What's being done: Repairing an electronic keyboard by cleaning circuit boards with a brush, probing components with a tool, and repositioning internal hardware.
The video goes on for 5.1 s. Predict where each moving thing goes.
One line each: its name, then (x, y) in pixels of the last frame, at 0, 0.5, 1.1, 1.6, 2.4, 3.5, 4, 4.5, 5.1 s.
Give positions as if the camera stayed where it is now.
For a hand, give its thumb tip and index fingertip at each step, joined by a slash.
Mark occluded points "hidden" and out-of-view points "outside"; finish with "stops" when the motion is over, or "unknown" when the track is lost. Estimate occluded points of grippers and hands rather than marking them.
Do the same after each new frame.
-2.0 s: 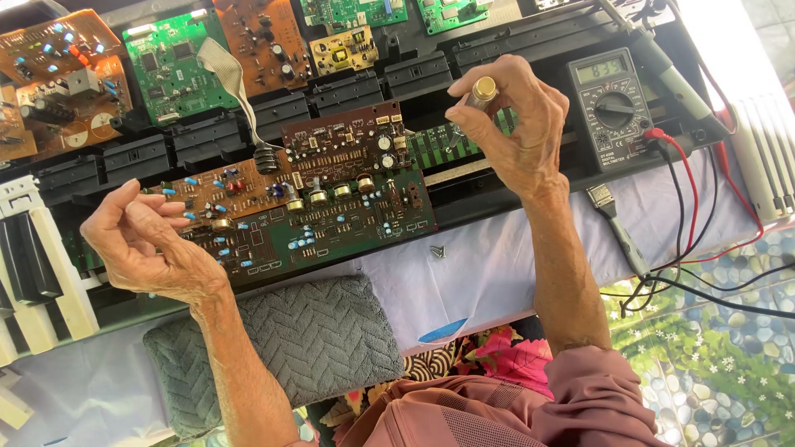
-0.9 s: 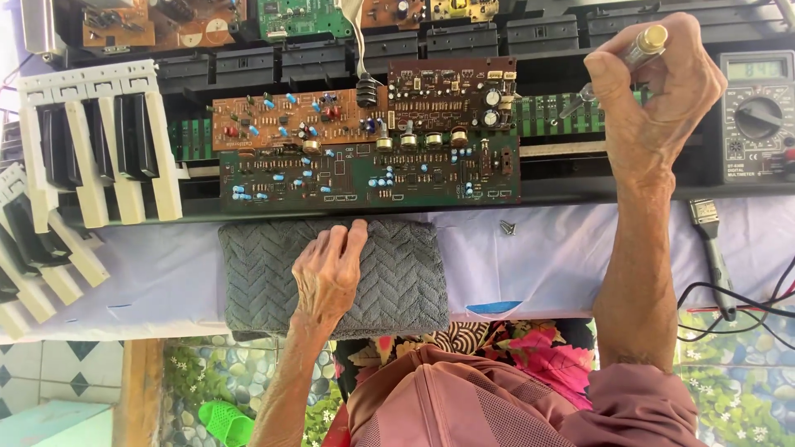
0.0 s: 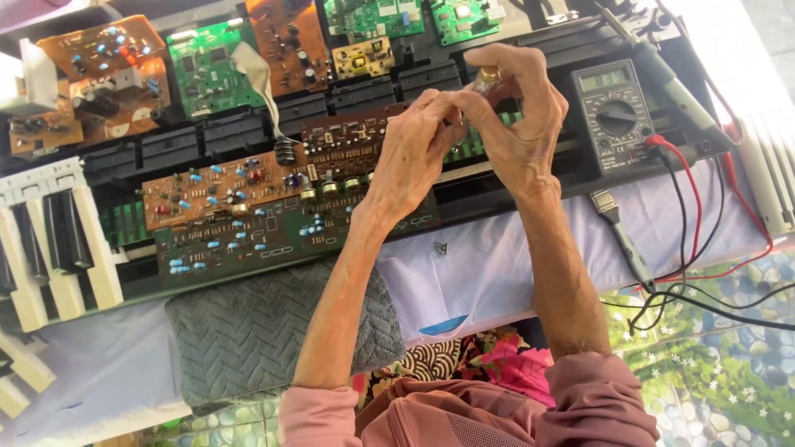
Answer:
clear-handled screwdriver with gold cap: (479, 89) (481, 89) (479, 97) (479, 98) (481, 92) (477, 97) (471, 98) stops
left hand: (469, 118)/(476, 96) (475, 124)/(465, 123) (471, 130)/(471, 118) (474, 130)/(466, 131) (469, 129)/(469, 123) (469, 127)/(466, 130) (468, 122)/(464, 129) (470, 126)/(467, 128) (472, 127)/(460, 130)
right hand: (456, 84)/(474, 60) (456, 88)/(470, 69) (448, 89)/(466, 72) (453, 94)/(481, 74) (458, 87)/(479, 68) (449, 91)/(473, 70) (446, 94)/(461, 69) (451, 92)/(457, 69) (448, 96)/(469, 79)

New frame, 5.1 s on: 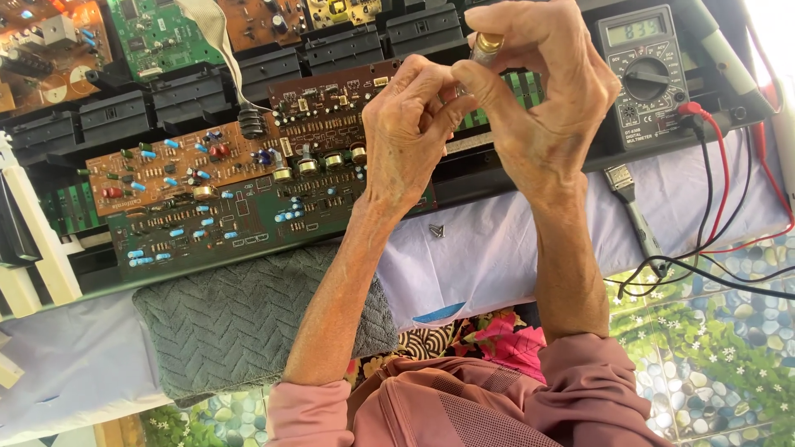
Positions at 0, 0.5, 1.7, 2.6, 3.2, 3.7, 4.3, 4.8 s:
clear-handled screwdriver with gold cap: (477, 60) (481, 51) (494, 50) (474, 60) (481, 56) (484, 57) stops
left hand: (479, 91)/(463, 96) (472, 90)/(477, 79) (463, 87)/(470, 74) (453, 72)/(462, 65) (449, 76)/(459, 63) (448, 75)/(457, 68) (444, 77)/(458, 70) (436, 77)/(452, 66)
right hand: (452, 53)/(480, 29) (462, 54)/(485, 10) (484, 42)/(495, 21) (439, 75)/(465, 12) (452, 68)/(477, 4) (476, 54)/(486, 2) (479, 49)/(497, 6) (468, 56)/(518, 7)

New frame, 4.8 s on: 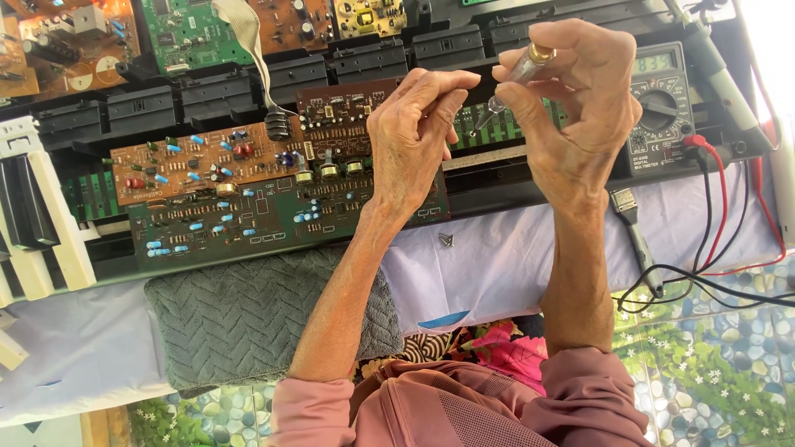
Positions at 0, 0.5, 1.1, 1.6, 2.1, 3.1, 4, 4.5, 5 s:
clear-handled screwdriver with gold cap: (514, 81) (512, 82) (512, 87) (515, 82) (512, 84) (517, 79) (508, 91) (458, 66) (463, 65)
left hand: (461, 92)/(477, 83) (463, 91)/(479, 83) (464, 93)/(480, 85) (468, 94)/(481, 86) (468, 92)/(482, 85) (470, 94)/(483, 88) (482, 109)/(494, 91) (464, 88)/(472, 83) (467, 87)/(473, 82)
right hand: (496, 76)/(548, 36) (488, 79)/(548, 32) (484, 86)/(523, 42) (504, 75)/(534, 33) (517, 78)/(531, 39) (518, 70)/(550, 34) (509, 83)/(535, 52) (475, 121)/(486, 115) (471, 126)/(488, 129)

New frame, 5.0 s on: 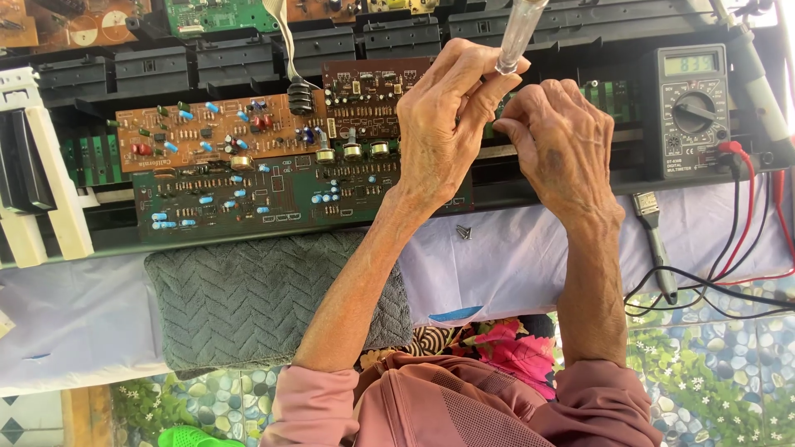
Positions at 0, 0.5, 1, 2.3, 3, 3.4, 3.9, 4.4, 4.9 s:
clear-handled screwdriver with gold cap: (513, 47) (514, 44) (529, 53) (561, 86) (541, 88) (500, 61) (508, 57) stops
left hand: (515, 72)/(520, 67) (515, 72)/(519, 63) (524, 83)/(526, 70) (528, 102)/(538, 97) (525, 110)/(524, 106) (521, 82)/(517, 80) (523, 83)/(516, 82) (519, 80)/(496, 93) (521, 79)/(500, 92)
right hand: (500, 117)/(519, 121) (498, 115)/(521, 122) (544, 81)/(542, 79) (553, 78)/(622, 45) (554, 84)/(583, 24) (495, 125)/(526, 119) (494, 113)/(524, 124) stops

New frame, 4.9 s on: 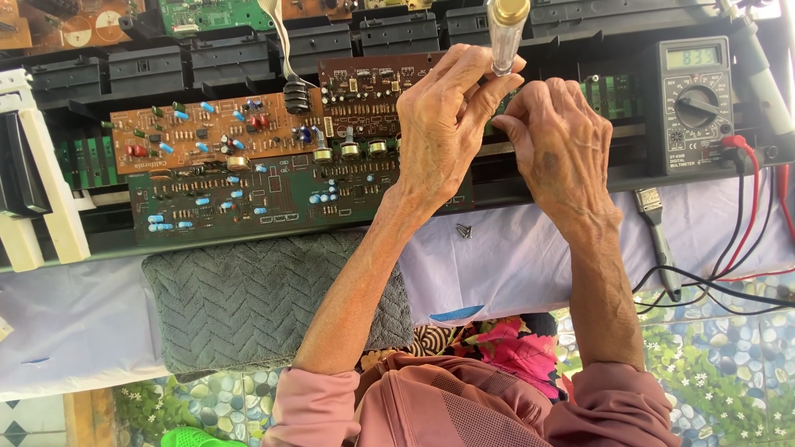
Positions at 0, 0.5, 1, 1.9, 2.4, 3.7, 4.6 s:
clear-handled screwdriver with gold cap: (503, 51) (505, 51) (506, 52) (503, 50) (504, 51) (572, 81) (675, 22)
left hand: (518, 75)/(497, 89) (518, 75)/(500, 86) (520, 74)/(495, 88) (517, 73)/(504, 79) (518, 76)/(502, 83) (540, 106)/(550, 92) (457, 46)/(471, 20)
right hand: (497, 113)/(524, 120) (505, 115)/(528, 112) (507, 113)/(511, 116) (511, 110)/(505, 111) (503, 110)/(515, 116) (569, 127)/(607, 93) (675, 10)/outside

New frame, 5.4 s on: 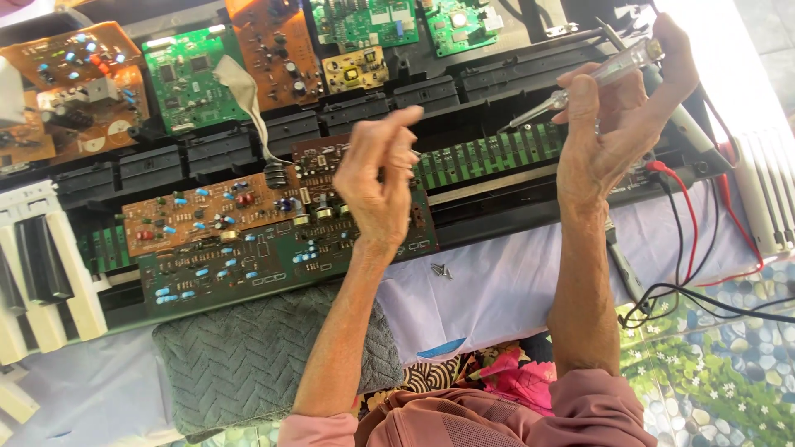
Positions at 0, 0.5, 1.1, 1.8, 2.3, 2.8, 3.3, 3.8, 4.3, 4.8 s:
clear-handled screwdriver with gold cap: (584, 86) (549, 97) (535, 104) (501, 115) (506, 118) (501, 123) (495, 119) (499, 123) (503, 125) (495, 120)
left hand: (400, 133)/(412, 114) (454, 156)/(467, 139) (409, 136)/(420, 120) (409, 134)/(418, 118) (422, 134)/(427, 113) (425, 133)/(427, 117) (430, 133)/(432, 116) (439, 136)/(441, 117) stops
right hand: (591, 77)/(664, 25) (563, 77)/(614, 36) (539, 87)/(577, 51) (496, 109)/(521, 71) (513, 106)/(498, 113) (516, 103)/(499, 121) (502, 102)/(496, 112) (511, 104)/(503, 115) (513, 100)/(501, 110) (506, 100)/(493, 107)

